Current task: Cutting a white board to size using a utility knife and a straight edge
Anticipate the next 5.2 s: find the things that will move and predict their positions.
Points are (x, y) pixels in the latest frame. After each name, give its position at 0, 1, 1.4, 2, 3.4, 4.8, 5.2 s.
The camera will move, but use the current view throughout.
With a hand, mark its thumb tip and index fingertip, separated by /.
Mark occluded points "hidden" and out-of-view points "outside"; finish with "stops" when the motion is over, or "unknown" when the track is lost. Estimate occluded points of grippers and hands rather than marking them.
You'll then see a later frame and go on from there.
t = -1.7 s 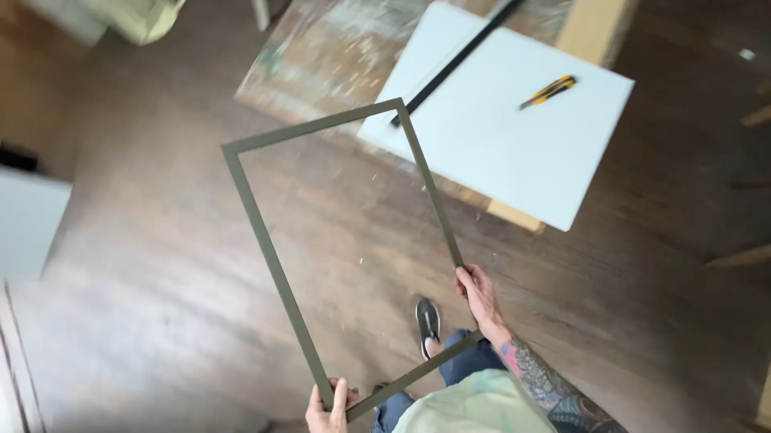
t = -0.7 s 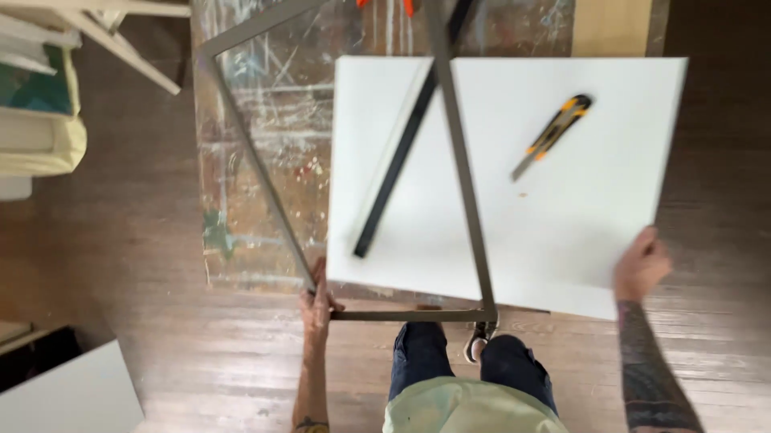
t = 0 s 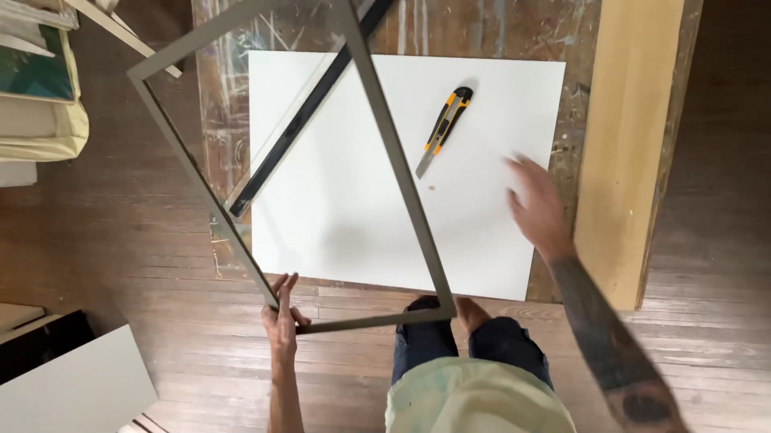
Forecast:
dark gray picture frame: (307, 168) (283, 238) (281, 212) (317, 183) (471, 182) (467, 170) (469, 180)
red pen: hidden hidden hidden (465, 260) (560, 248) stops
left hand: (284, 291)/(289, 282) (248, 312)/(259, 308) (256, 301)/(267, 299) (287, 285)/(294, 280) (397, 223)/(385, 189) (384, 199)/(393, 133) (387, 203)/(389, 140)

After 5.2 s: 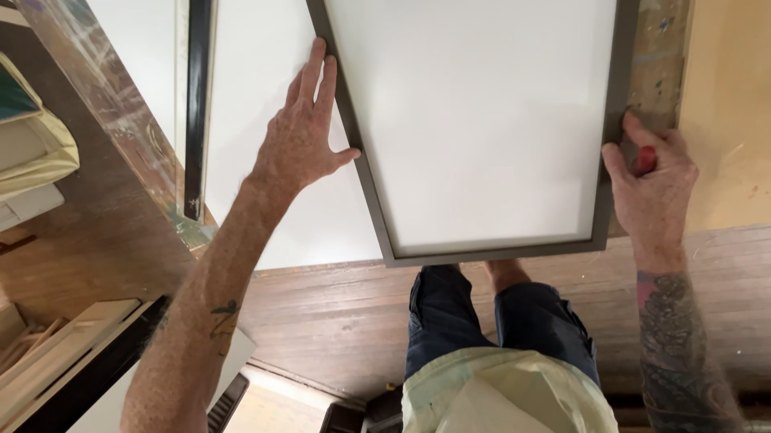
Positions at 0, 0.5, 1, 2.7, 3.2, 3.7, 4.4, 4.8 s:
dark gray picture frame: (476, 84) (479, 98) (476, 88) (484, 63) (486, 60) (482, 57) (481, 60) (488, 97)
red pen: (644, 160) (652, 159) (652, 163) outside outside outside outside (445, 65)
left hand: (360, 156)/(328, 58) (370, 174)/(330, 58) stops
right hand: (614, 145)/(628, 117) (615, 145)/(628, 117) (615, 149)/(627, 121) outside outside unknown

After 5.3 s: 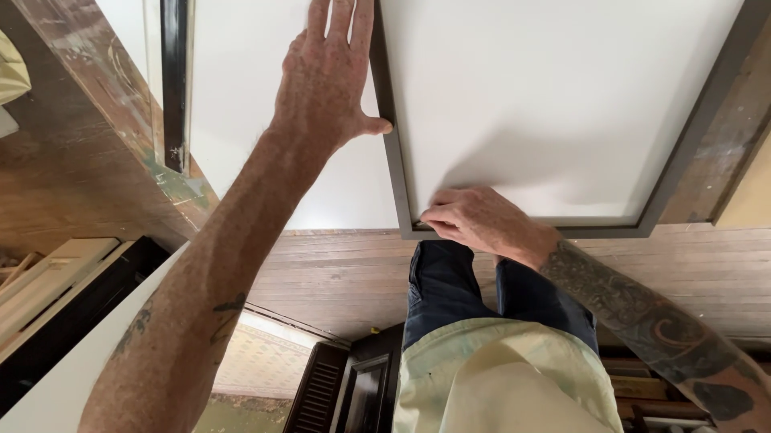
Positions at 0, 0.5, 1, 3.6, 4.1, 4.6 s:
dark gray picture frame: (548, 66) (546, 72) (548, 67) hidden hidden (680, 397)
left hand: (393, 136)/outside (392, 134)/outside (392, 136)/outside (494, 364)/(531, 358) (456, 328)/(458, 308) (478, 376)/(485, 325)

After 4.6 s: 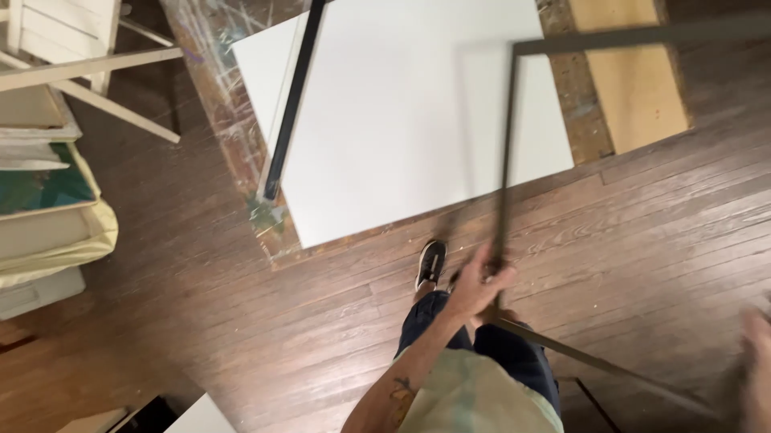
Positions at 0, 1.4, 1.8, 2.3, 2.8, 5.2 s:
dark gray picture frame: (644, 204) (462, 50) (471, 40) (472, 39) (467, 29) (473, 76)
red pen: hidden (572, 93) (480, 21) outside outside (432, 134)
dark pencil: hidden (561, 94) (460, 10) outside outside (424, 114)
left hand: (514, 271)/(507, 245) (382, 49)/(367, 9) (386, 40)/(373, 6) (389, 36)/(374, 7) (384, 38)/(372, 9) (384, 91)/(382, 71)
right hand: (747, 309)/(748, 295) (552, 84)/(561, 70) (466, 16)/(464, 11) outside outside (418, 155)/(419, 123)

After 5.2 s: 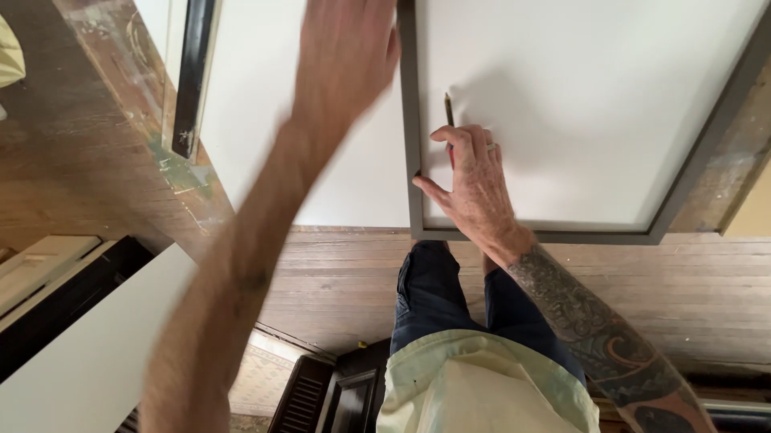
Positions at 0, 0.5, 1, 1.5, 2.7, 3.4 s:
dark gray picture frame: (566, 72) (561, 78) (549, 88) (562, 84) stops
red pen: (452, 156) (452, 162) (716, 209) (559, 218) (442, 221) hidden
dark pencil: (449, 112) (448, 119) outside (534, 204) (434, 225) hidden
left hand: (392, 33)/outside (415, 238)/(410, 169) (420, 237)/(411, 172) (415, 231)/(414, 166) stops
right hand: (419, 178)/(435, 137) (422, 184)/(434, 140) (706, 187)/(737, 183) (536, 219)/(527, 206) (441, 222)/(440, 217) (439, 216)/(432, 215)

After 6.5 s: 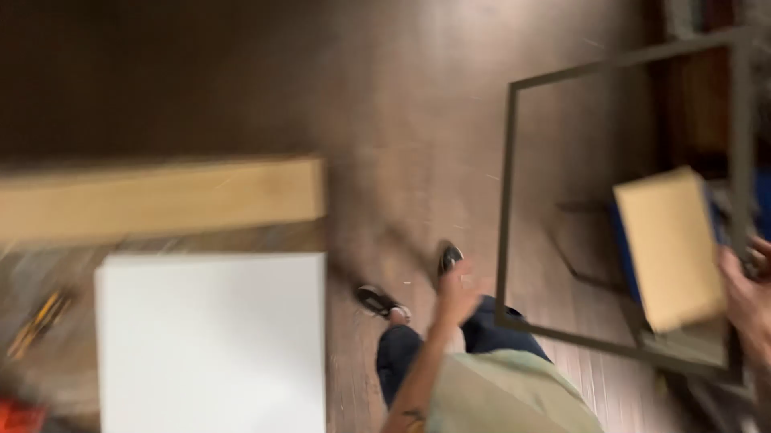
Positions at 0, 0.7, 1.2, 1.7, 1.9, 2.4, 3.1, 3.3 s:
dark gray picture frame: (626, 210) outside outside outside outside hidden hidden hidden
red pen: hidden hidden hidden hidden hidden (258, 211) outside outside
left hand: (484, 280)/(475, 254) (462, 298)/(458, 282) (473, 281)/(464, 265) (447, 313)/(446, 304) (511, 318)/(501, 311) (238, 184)/(249, 192) outside (43, 185)/(31, 196)
right hand: (741, 249)/(766, 237) outside outside outside (629, 348)/(620, 339) (409, 230)/(403, 225) (319, 128)/(328, 131) (315, 123)/(330, 113)

